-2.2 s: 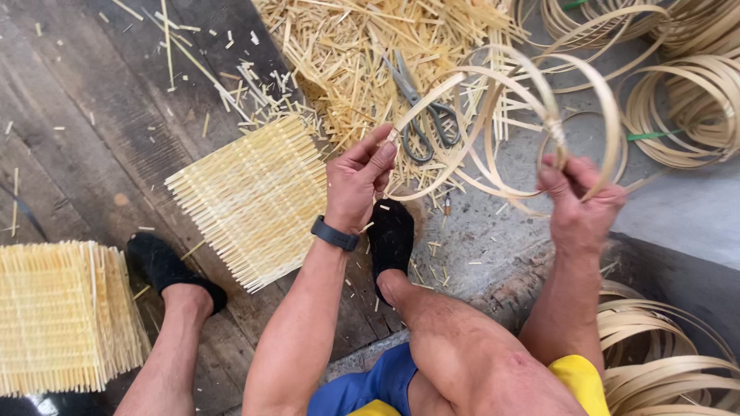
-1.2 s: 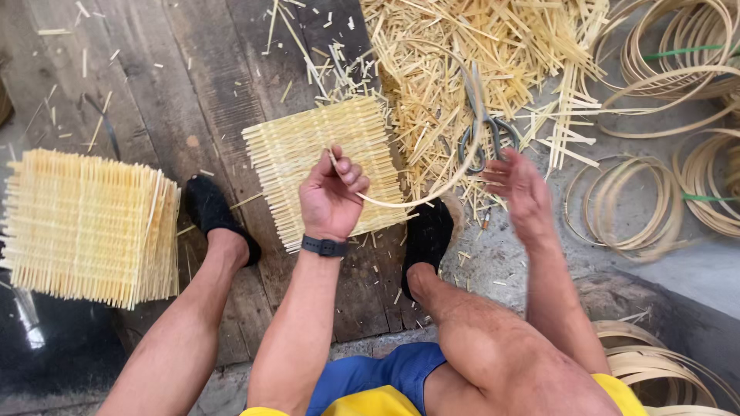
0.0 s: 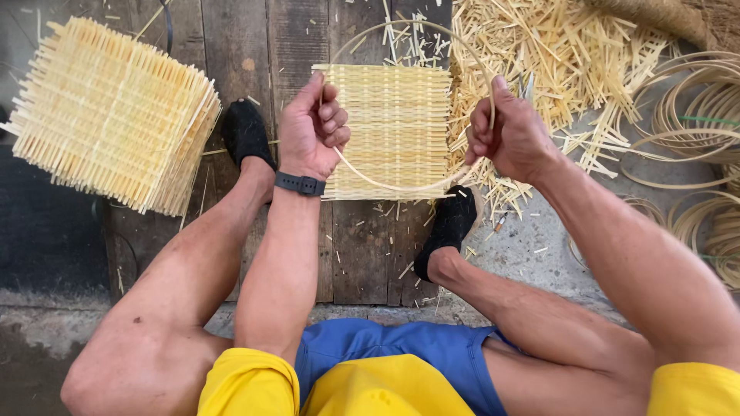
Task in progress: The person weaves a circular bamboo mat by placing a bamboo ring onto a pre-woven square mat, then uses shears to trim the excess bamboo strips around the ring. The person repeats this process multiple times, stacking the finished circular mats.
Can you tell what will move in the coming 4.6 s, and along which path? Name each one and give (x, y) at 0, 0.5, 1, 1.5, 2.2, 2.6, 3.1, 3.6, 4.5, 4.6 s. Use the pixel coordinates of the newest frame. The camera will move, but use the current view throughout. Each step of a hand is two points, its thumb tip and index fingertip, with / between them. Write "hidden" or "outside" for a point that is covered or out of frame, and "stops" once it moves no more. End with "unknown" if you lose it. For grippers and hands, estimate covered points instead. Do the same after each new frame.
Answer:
thin bamboo ring: (407, 105) (383, 129) (381, 130) (381, 134) (382, 128) (385, 123) (377, 140) (377, 135) (370, 117) (377, 107)
woven bamboo mat: (384, 132) (384, 132) (384, 132) (384, 132) (378, 119) (385, 115) (378, 141) (377, 136) (370, 118) (377, 109)
metal shears: (526, 98) (526, 98) (526, 98) (526, 98) (526, 98) (526, 98) (526, 98) (526, 98) (518, 139) (519, 146)
left hand: (314, 76)/(326, 93) (329, 125)/(324, 112) (330, 136)/(323, 127) (330, 138)/(322, 127) (344, 99)/(332, 91) (376, 70)/(375, 70) (370, 78)/(364, 90) (397, 102)/(369, 80) (398, 121)/(348, 75) (400, 121)/(361, 66)
right hand: (500, 78)/(485, 124) (434, 120)/(441, 121) (432, 120)/(438, 118) (432, 122)/(438, 119) (361, 176)/(372, 121) (361, 183)/(356, 133) (388, 77)/(405, 113) (520, 114)/(537, 125) (506, 163)/(508, 158) (499, 177)/(513, 173)

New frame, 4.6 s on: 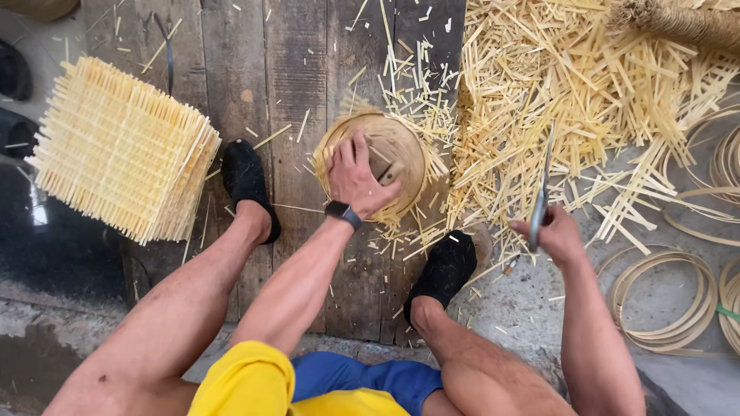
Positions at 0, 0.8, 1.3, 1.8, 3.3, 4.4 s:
thin bamboo ring: (376, 164) (397, 174) (405, 183) (413, 185) (403, 187) (398, 192)
woven bamboo mat: (376, 165) (396, 177) (404, 186) (410, 185) (403, 188) (397, 192)
round wooden mold with handle: (379, 161) (399, 174) (406, 186) (413, 185) (404, 189) (401, 192)
metal shears: (542, 191) (478, 168) (471, 164) (472, 162) (471, 167) (475, 177)
left hand: (401, 176)/(358, 124) (425, 194)/(402, 145) (412, 213)/(428, 161) (440, 194)/(414, 161) (420, 221)/(415, 166) (420, 221)/(413, 160)
right hand: (515, 224)/(533, 219) (494, 179)/(504, 172) (488, 182)/(513, 174) (502, 178)/(514, 167) (482, 183)/(513, 178) (492, 183)/(504, 176)

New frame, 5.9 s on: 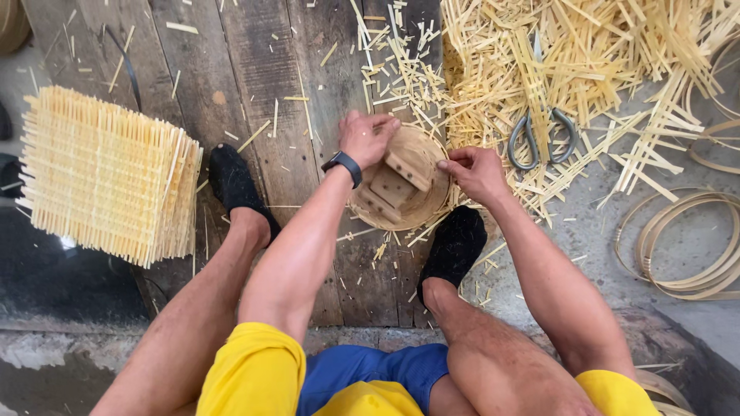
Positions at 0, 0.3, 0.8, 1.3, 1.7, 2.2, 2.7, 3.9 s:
woven bamboo mat: (400, 177) (403, 177) (400, 187) (402, 174) (403, 172) (393, 167) (390, 159) hidden
left hand: (397, 125)/(390, 119) (404, 128)/(397, 124) (353, 171)/(345, 165) (364, 203)/(357, 199) (374, 206)/(379, 203) (385, 212)/(367, 166) (370, 166)/(382, 156) (351, 161)/(346, 149)
right hand: (442, 165)/(452, 158) (442, 166)/(451, 166) (442, 188)/(453, 188) (436, 201)/(432, 201) (434, 200)/(432, 203) (389, 220)/(441, 156) (393, 231)/(430, 170) (444, 179)/(426, 175)

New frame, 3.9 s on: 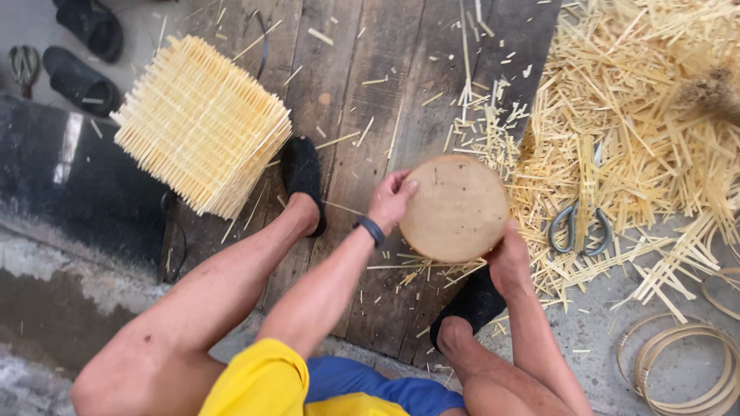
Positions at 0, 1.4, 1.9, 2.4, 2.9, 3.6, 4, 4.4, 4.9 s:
woven bamboo mat: (199, 122) (445, 191) (443, 190) (421, 178) (433, 185) stops
thin bamboo ring: hidden hidden hidden hidden outside (461, 249) (450, 217) (447, 207) (435, 177)
left hand: (416, 183)/(413, 172) (407, 256)/(431, 238) (386, 190)/(384, 181) (363, 184)/(352, 168) (325, 126)/(312, 106) (409, 150)/(439, 182) (392, 140)/(393, 170) (388, 136)/(379, 165) (371, 130)/(374, 142)
right hand: (503, 223)/(483, 216) (490, 212)/(494, 208) (483, 216)/(493, 215) (660, 354)/(688, 356) outside (522, 192)/(531, 166) (556, 185)/(529, 208) (538, 175)/(522, 203) (503, 184)/(507, 177)

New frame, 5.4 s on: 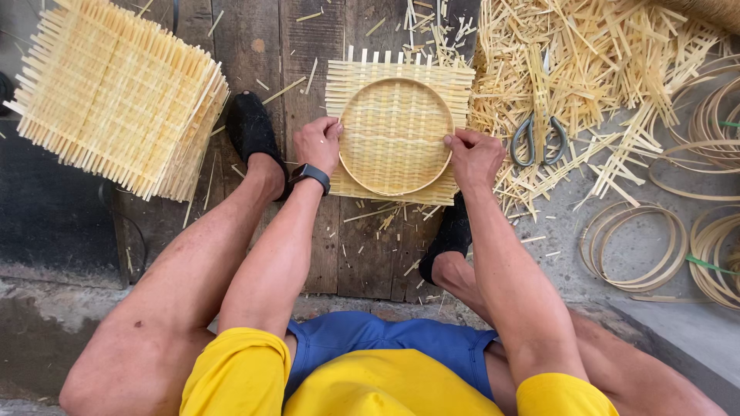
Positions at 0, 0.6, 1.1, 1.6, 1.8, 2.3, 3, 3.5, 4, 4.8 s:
round wooden mold with handle: hidden hidden hidden hidden hidden hidden hidden (415, 109) (403, 142) (408, 128)
metal shears: (540, 116) (540, 116) (540, 116) (540, 116) (540, 116) (540, 116) (540, 116) (540, 116) (540, 126) (538, 150)
woven bamboo mat: (397, 131) (397, 131) (397, 131) (406, 127) (410, 129) (408, 124) (401, 137) (409, 121) (402, 145) (409, 132)
thin bamboo ring: (395, 136) (395, 141) (395, 141) (406, 143) (408, 137) (404, 134) (401, 136) (408, 125) (403, 145) (409, 131)
left hand: (339, 127)/(336, 120) (341, 129)/(336, 126) (341, 132)/(336, 125) (406, 87)/(403, 72) (402, 85)/(402, 80) (402, 79)/(400, 78) (405, 78)/(391, 86) (396, 160)/(417, 145) (410, 166)/(375, 117) (421, 150)/(425, 95)
right hand: (449, 140)/(457, 133) (447, 141)/(456, 136) (445, 146)/(455, 141) (383, 195)/(368, 142) (382, 178)/(366, 141) (372, 181)/(367, 137) (433, 59)/(428, 91) (585, 178)/(590, 179) (543, 128)/(553, 122) (541, 182)/(546, 175)

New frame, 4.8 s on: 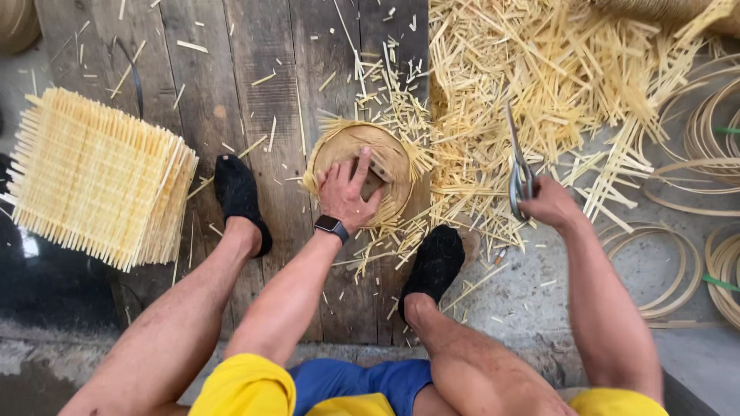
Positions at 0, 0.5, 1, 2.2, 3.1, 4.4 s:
round wooden mold with handle: (362, 171) (363, 166) (389, 171) (390, 181) stops
metal shears: (518, 168) (534, 135) (459, 170) (461, 162) (450, 150) (441, 156)
woven bamboo mat: (364, 173) (363, 163) (389, 173) (386, 183) stops
thin bamboo ring: (363, 173) (363, 166) (389, 173) (387, 182) stops
clump of bamboo scraps: (480, 127) (495, 54) (532, 49) hidden hidden hidden
left hand: (381, 188)/(371, 140) (398, 180)/(362, 142) (416, 200)/(404, 156) (413, 214)/(390, 152) (420, 176)/(371, 149) (398, 222)/(418, 176)
right hand: (520, 202)/(528, 192) (519, 151)/(538, 154) (473, 196)/(492, 181) (470, 183)/(493, 167) (466, 171)/(490, 157) (464, 166)/(484, 153)

